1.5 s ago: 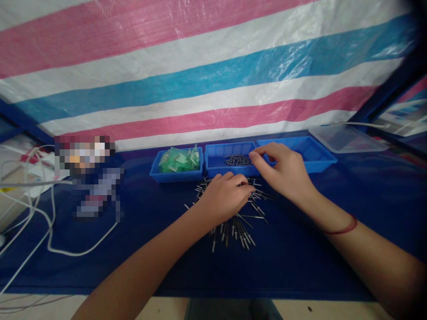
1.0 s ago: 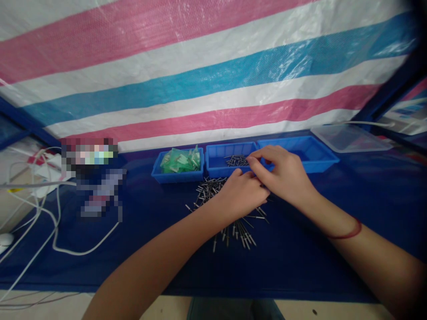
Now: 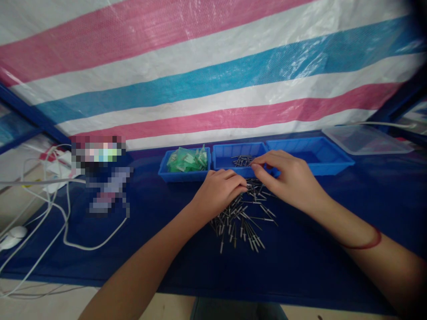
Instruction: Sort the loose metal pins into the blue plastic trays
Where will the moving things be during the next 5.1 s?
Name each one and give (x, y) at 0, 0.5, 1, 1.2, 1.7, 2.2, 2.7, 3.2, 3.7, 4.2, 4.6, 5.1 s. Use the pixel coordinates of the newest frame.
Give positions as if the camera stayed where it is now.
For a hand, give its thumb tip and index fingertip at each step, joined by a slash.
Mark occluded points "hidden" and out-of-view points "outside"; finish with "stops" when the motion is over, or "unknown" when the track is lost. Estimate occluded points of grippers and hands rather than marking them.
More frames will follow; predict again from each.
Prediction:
left hand: (247, 190)/(245, 189) (243, 183)/(243, 180) (245, 179)/(239, 175) (246, 180)/(241, 177) (244, 179)/(241, 177) (241, 179)/(242, 178) (236, 183)/(242, 181) (263, 195)/(256, 196) (263, 185)/(262, 180) (243, 175)/(243, 178) (245, 179)/(248, 180) (242, 178)/(240, 178)
right hand: (256, 168)/(252, 171) (250, 181)/(244, 182) (243, 182)/(237, 184) (244, 182)/(238, 183) (244, 182)/(241, 185) (247, 175)/(248, 179) (253, 160)/(253, 155) (257, 164)/(252, 159) (260, 165)/(253, 163) (244, 175)/(241, 173) (245, 174)/(243, 171) (248, 175)/(246, 176)

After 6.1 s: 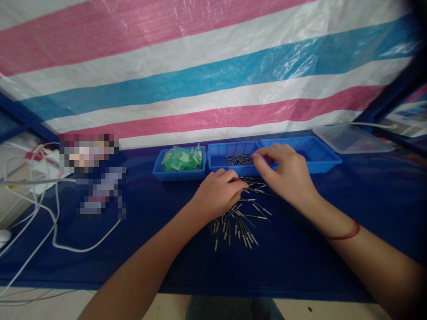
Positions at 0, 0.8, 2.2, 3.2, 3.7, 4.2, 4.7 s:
left hand: (241, 191)/(246, 190) (244, 188)/(244, 190) (247, 186)/(246, 186) (240, 181)/(242, 177) (235, 176)/(233, 175) (237, 180)/(239, 179) (251, 180)/(255, 180)
right hand: (257, 157)/(255, 164) (252, 164)/(249, 169) (248, 167)/(247, 174) (239, 176)/(238, 177) (241, 175)/(236, 176) (251, 156)/(251, 159) (254, 160)/(250, 158)

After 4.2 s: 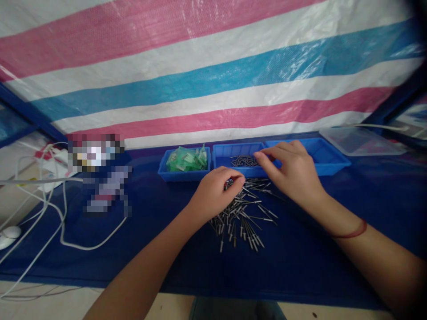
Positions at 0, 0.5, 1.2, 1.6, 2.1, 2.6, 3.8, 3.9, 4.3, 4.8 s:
left hand: (244, 181)/(245, 180) (257, 181)/(261, 181) (255, 185)/(257, 186) (258, 185)/(259, 187) (249, 176)/(249, 177) (240, 181)/(241, 183) (227, 180)/(226, 183) (221, 184)/(221, 189) (211, 204)/(213, 206) (221, 208)/(220, 210)
right hand: (257, 156)/(258, 159) (261, 161)/(257, 158) (259, 164)/(256, 152) (258, 166)/(253, 157) (258, 167)/(255, 164) (243, 176)/(245, 177) (253, 158)/(254, 157) (255, 159)/(255, 159) (240, 201)/(232, 200) (236, 198)/(233, 202)

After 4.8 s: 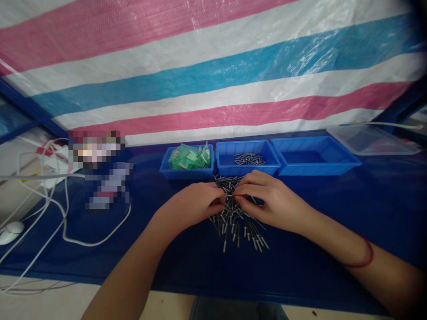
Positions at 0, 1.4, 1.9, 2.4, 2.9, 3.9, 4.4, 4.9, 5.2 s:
left hand: (223, 207)/(222, 209) (240, 180)/(239, 180) (219, 170)/(218, 175) (225, 201)/(230, 197) (237, 205)/(235, 203) (243, 189)/(242, 191) (243, 189)/(236, 194) (240, 187)/(235, 190) (237, 182)/(233, 183)
right hand: (239, 198)/(236, 201) (247, 180)/(244, 180) (253, 169)/(248, 166) (246, 202)/(246, 203) (248, 202)/(249, 205) (244, 182)/(242, 185) (240, 186)/(241, 187) (243, 183)/(238, 183) (247, 178)/(242, 179)

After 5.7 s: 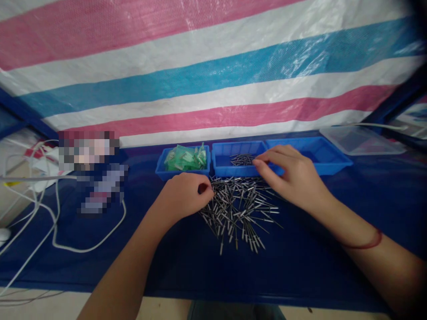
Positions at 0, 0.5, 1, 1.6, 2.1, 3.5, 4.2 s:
left hand: (209, 190)/(210, 194) (225, 204)/(225, 194) (224, 199)/(222, 193) (227, 201)/(225, 197) (228, 202)/(226, 197) (237, 185)/(238, 181) (234, 183)/(236, 177)
right hand: (255, 167)/(252, 169) (255, 185)/(252, 189) (255, 184)/(254, 185) (251, 184)/(253, 188) (252, 183)/(254, 188) (236, 186)/(236, 190) (241, 184)/(244, 179)

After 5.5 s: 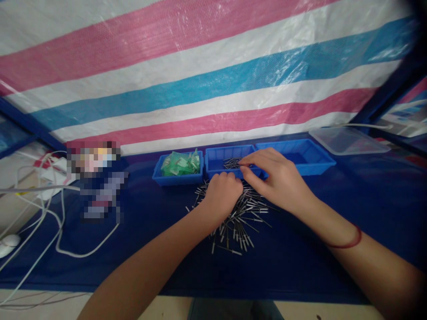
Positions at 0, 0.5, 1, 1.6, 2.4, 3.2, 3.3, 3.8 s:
thin metal pin: hidden hidden hidden (231, 178) (228, 167) hidden hidden hidden
left hand: (235, 185)/(235, 185) (239, 184)/(238, 186) (241, 185)/(241, 186) (233, 183)/(227, 177) (218, 171)/(218, 166) (204, 203)/(209, 188) (207, 206)/(211, 190) (198, 205)/(200, 200)
right hand: (246, 169)/(240, 171) (243, 174)/(239, 174) (245, 173)/(242, 175) (232, 180)/(233, 181) (240, 171)/(235, 171) (220, 207)/(219, 198) (223, 204)/(221, 197) (228, 203)/(225, 202)

